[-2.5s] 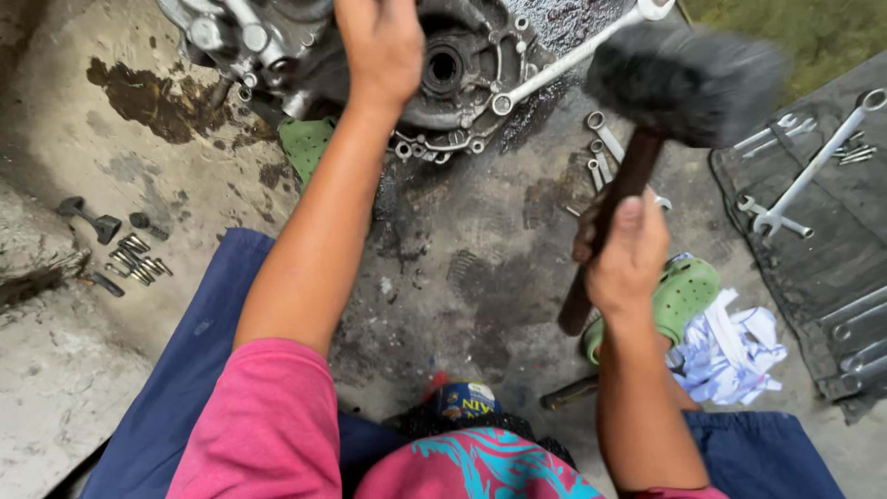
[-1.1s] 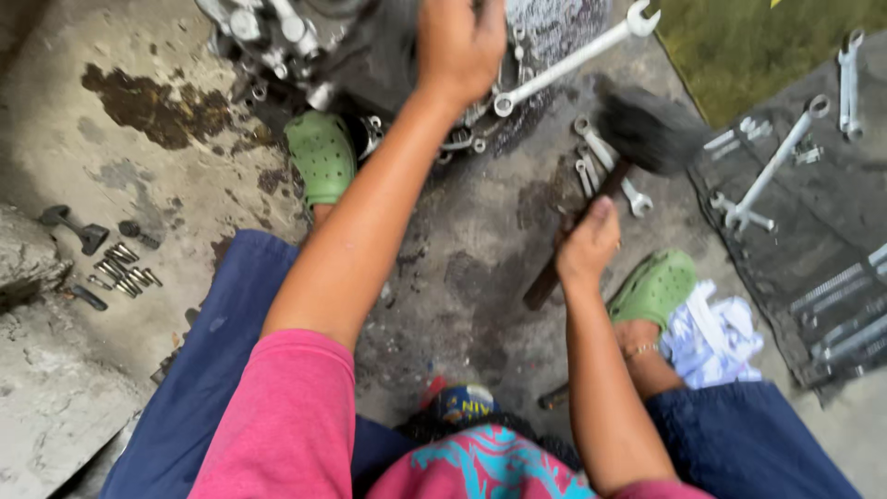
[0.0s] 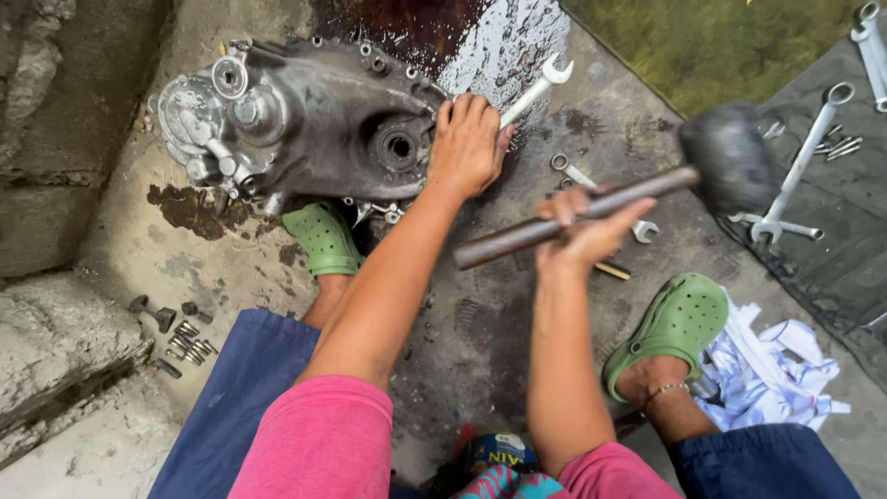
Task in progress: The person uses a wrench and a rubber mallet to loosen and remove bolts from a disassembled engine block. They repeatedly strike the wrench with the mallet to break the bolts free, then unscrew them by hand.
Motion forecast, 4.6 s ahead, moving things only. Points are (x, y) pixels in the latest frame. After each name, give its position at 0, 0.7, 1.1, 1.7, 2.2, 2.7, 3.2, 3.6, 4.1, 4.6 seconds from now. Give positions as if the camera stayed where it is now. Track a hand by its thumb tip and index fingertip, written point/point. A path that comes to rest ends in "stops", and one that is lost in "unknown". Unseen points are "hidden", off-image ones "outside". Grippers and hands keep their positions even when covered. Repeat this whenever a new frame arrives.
black rubber mallet with wooden handle: (665, 183) (709, 199) (700, 196) (698, 148) (754, 195) (748, 196) (608, 119) (554, 123) (572, 123) (665, 254)
large silver combination wrench: (524, 101) (520, 99) (520, 99) (515, 89) (508, 94) (508, 84) (499, 76) (496, 72) (493, 58) hidden
left hand: (511, 128)/(492, 123) (509, 124)/(491, 118) (512, 123)/(493, 117) (509, 121)/(490, 115) (508, 113)/(487, 113) (505, 110)/(487, 106) (501, 100)/(484, 88) (501, 101)/(484, 94) (496, 93)/(477, 81) (530, 91)/(499, 91)
right hand: (659, 211)/(606, 199) (694, 201)/(641, 184) (668, 190)/(614, 187) (701, 173)/(640, 174) (751, 199)/(686, 194) (739, 174)/(671, 166) (670, 148)/(616, 158) (640, 115)/(593, 136) (570, 123)/(544, 143) (669, 230)/(652, 242)

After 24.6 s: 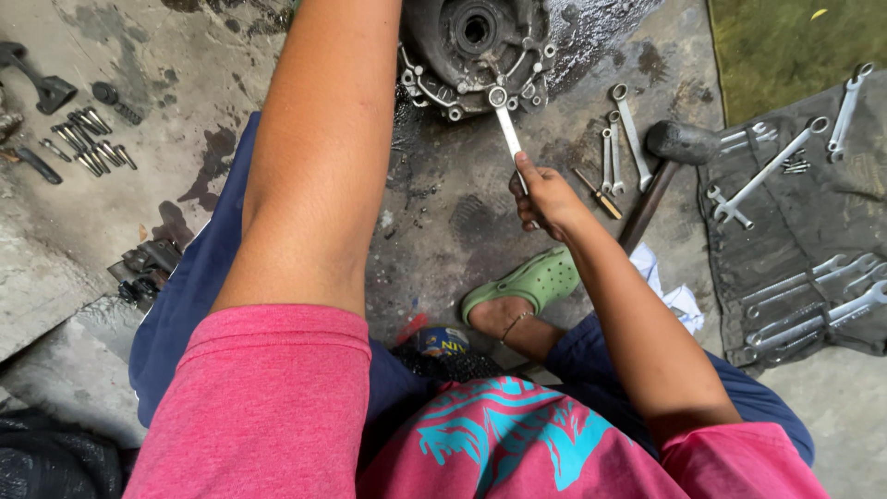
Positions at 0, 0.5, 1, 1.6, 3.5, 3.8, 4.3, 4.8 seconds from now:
large silver combination wrench: (517, 155) (516, 150) (518, 152) (518, 155) outside (667, 1) (671, 10) (651, 38)
right hand: (521, 153)/(521, 193) (520, 151)/(523, 190) (515, 146)/(517, 185) (540, 163)/(533, 185) unknown

